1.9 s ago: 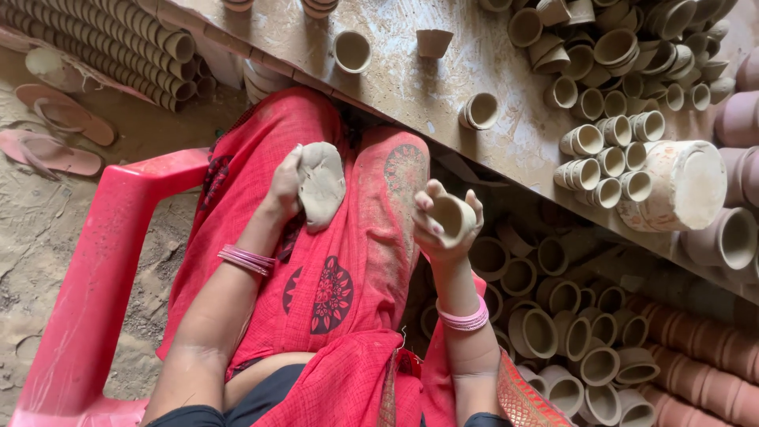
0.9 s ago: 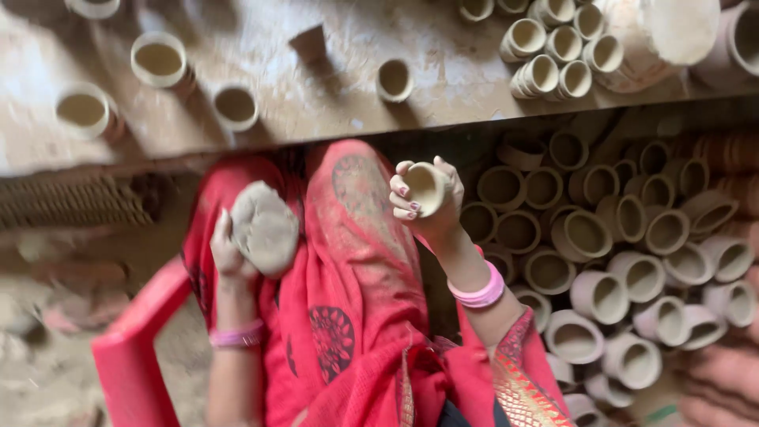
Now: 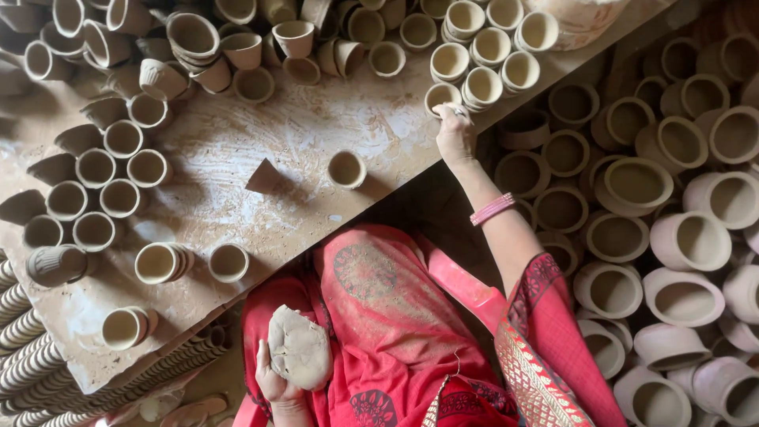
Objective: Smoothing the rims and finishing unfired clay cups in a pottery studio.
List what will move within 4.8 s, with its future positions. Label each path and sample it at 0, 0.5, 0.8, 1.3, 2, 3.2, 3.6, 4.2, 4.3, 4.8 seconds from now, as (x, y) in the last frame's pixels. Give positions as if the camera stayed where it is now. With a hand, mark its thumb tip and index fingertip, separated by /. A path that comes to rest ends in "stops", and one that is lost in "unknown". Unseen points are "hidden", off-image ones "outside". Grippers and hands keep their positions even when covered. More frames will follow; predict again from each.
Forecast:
small unfired clay cup: (444, 101) (459, 120) stops
small unfired clay cup: (346, 168) (346, 168) (346, 168) (346, 168) (346, 168) (346, 168) (346, 168) (346, 168) (360, 189) (372, 183)
clay-coated scouring pad: (299, 348) (295, 344) (301, 343) hidden hidden (314, 347) (321, 332) (310, 348) stops
right hand: (441, 116)/(434, 111) (448, 202)/(452, 182) (455, 278)/(453, 266) (441, 285)/(449, 267) (424, 278)/(436, 265) unknown

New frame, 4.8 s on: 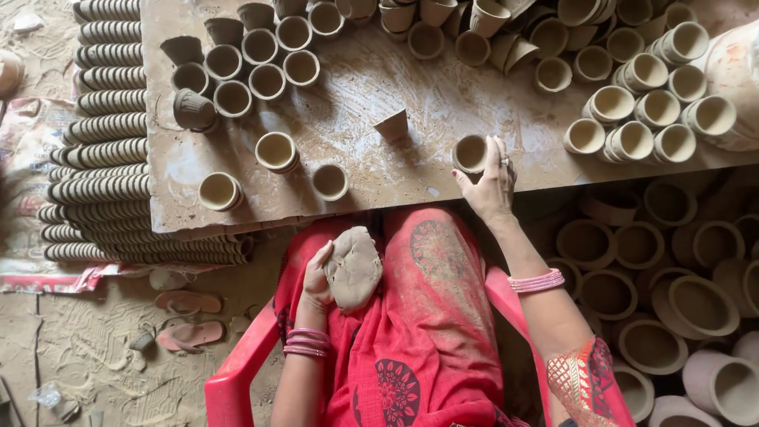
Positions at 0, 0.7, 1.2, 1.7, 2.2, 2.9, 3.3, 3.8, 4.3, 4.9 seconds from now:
small unfired clay cup: (472, 154) (490, 157) (466, 194) (478, 263) (461, 274) (439, 288) (441, 276) (443, 262) hidden hidden
clay-coated scouring pad: (353, 268) (354, 265) (354, 268) (372, 286) (419, 322) (428, 312) (409, 322) (433, 295) (426, 312) (416, 341)
left hand: (331, 240)/(361, 234) (330, 238)/(358, 232) (329, 247)/(356, 237) (357, 286)/(365, 252) (472, 361)/(498, 324) (425, 283)/(420, 253) (462, 276)/(451, 252) (432, 256)/(440, 228) (453, 311)/(455, 286) (462, 332)/(453, 303)
right hand: (456, 173)/(494, 134) (523, 147)/(484, 140) (502, 173)/(447, 170) (494, 219)/(453, 262) (454, 256)/(421, 284) (436, 286)/(427, 278) (440, 281)/(430, 279) (436, 277)/(433, 266) (426, 287)/(422, 277) (427, 298)/(418, 283)

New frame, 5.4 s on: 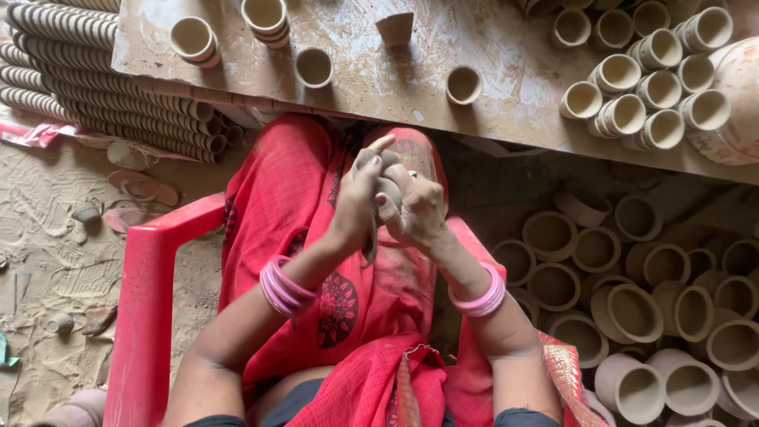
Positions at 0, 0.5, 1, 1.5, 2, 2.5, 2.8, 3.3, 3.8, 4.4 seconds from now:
small unfired clay cup: (390, 195) (386, 200) (381, 205) (377, 210) hidden hidden hidden hidden (423, 198) (423, 179)
clay-coated scouring pad: (372, 213) (370, 212) (367, 211) (363, 226) (370, 224) (379, 221) (377, 223) (357, 221) (367, 191) (350, 202)
left hand: (387, 185)/(391, 149) (386, 194)/(398, 168) (429, 243)/(446, 223) (375, 164)/(392, 149) (396, 192)/(404, 170) (443, 248)/(460, 230) (390, 180)/(401, 161) (435, 231)/(446, 212) (353, 153)/(366, 145) (332, 167)/(349, 156)
right hand: (377, 194)/(388, 186) (369, 203)/(377, 193) (372, 194)/(364, 177) (378, 198)/(385, 189) (388, 198)/(386, 188) (395, 178)/(422, 176) (392, 200)/(396, 192) (390, 215)/(390, 210) (402, 197)/(420, 182) (446, 154)/(406, 162)

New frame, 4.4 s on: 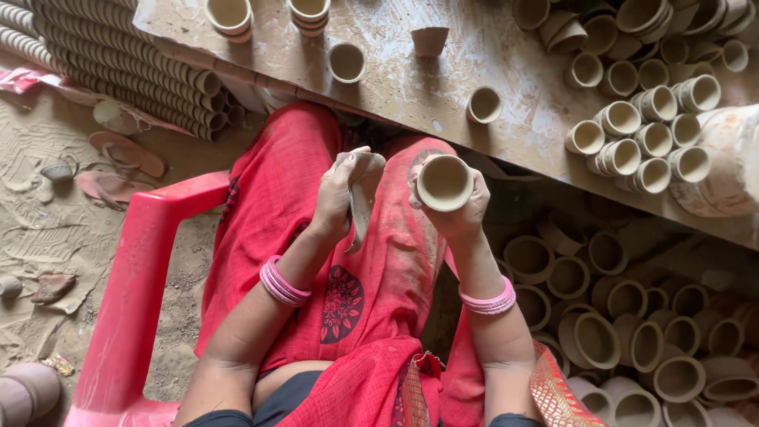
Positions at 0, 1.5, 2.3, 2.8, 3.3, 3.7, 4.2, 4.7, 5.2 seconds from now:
small unfired clay cup: (445, 184) (452, 172) (447, 180) (440, 194) (450, 199) (428, 184) (439, 194) (449, 186) (450, 190)
clay-coated scouring pad: (364, 196) (431, 201) (434, 200) (422, 208) (427, 214) (424, 197) (396, 147) (399, 179) (391, 185)
left hand: (352, 158)/(369, 150) (451, 202)/(456, 175) (449, 217)/(463, 187) (436, 214)/(443, 194) (443, 228)/(455, 209) (437, 208)/(443, 196) (413, 205)/(438, 194) (403, 175)/(417, 146) (420, 207)/(441, 185)
right hand: (470, 163)/(431, 165) (464, 168)/(448, 156) (481, 166)/(449, 164) (447, 171)/(436, 166) (466, 179)/(443, 174) (454, 165)/(433, 178) (451, 168)/(429, 174) (485, 165)/(449, 156) (469, 166)/(434, 173)

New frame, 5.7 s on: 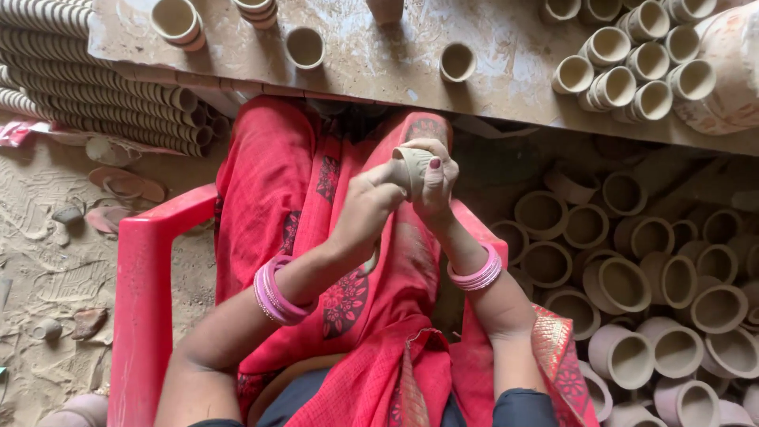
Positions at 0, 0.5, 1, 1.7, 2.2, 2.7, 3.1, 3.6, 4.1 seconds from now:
small unfired clay cup: (414, 171) (410, 166) (406, 162) (419, 163) (399, 178) (379, 193) (376, 191) (372, 189) (369, 187)
clay-coated scouring pad: (385, 196) (389, 184) (381, 192) (345, 156) (357, 194) (364, 204) (339, 199) (356, 216) (358, 204)
left hand: (403, 200)/(416, 196) (406, 190)/(417, 168) (406, 201)/(410, 175) (337, 178)/(342, 140) (421, 237)/(436, 192) (365, 174)/(357, 133) (397, 233)/(407, 211) (367, 179)/(364, 146) (353, 157)/(366, 142)
right hand: (431, 159)/(403, 154) (412, 160)/(398, 145) (421, 147)/(399, 147) (443, 135)/(401, 148) (418, 143)/(378, 147) (380, 177)/(361, 182) (374, 186)/(366, 185) (363, 190)/(360, 174) (362, 184)/(367, 189)

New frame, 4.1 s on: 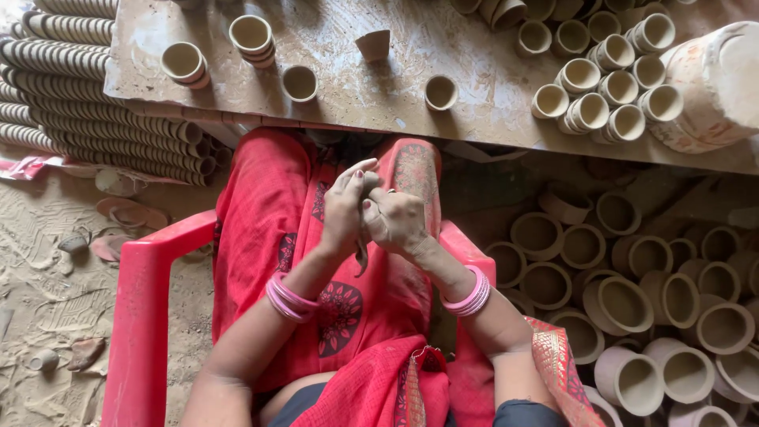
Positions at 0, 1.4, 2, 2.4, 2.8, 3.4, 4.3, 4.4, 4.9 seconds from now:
small unfired clay cup: (374, 204) (440, 147) (373, 180) (382, 182) (412, 188) (411, 176) (421, 177) (429, 174) (423, 171)
clay-coated scouring pad: (363, 219) (309, 164) (342, 172) (338, 176) (331, 179) (338, 181) (371, 177) (378, 175) (383, 191)
left hand: (360, 175)/(372, 162) (302, 154)/(322, 134) (327, 160)/(347, 140) (318, 164)/(337, 141) (312, 165)/(324, 141) (327, 170)/(337, 145) (406, 183)/(393, 141) (413, 201)/(405, 156) (425, 218)/(425, 174)
right hand: (367, 201)/(372, 206) (405, 168)/(425, 142) (370, 196)/(367, 174) (385, 200)/(383, 167) (434, 155)/(391, 175) (441, 150)/(399, 155) (430, 169)/(419, 156) stops

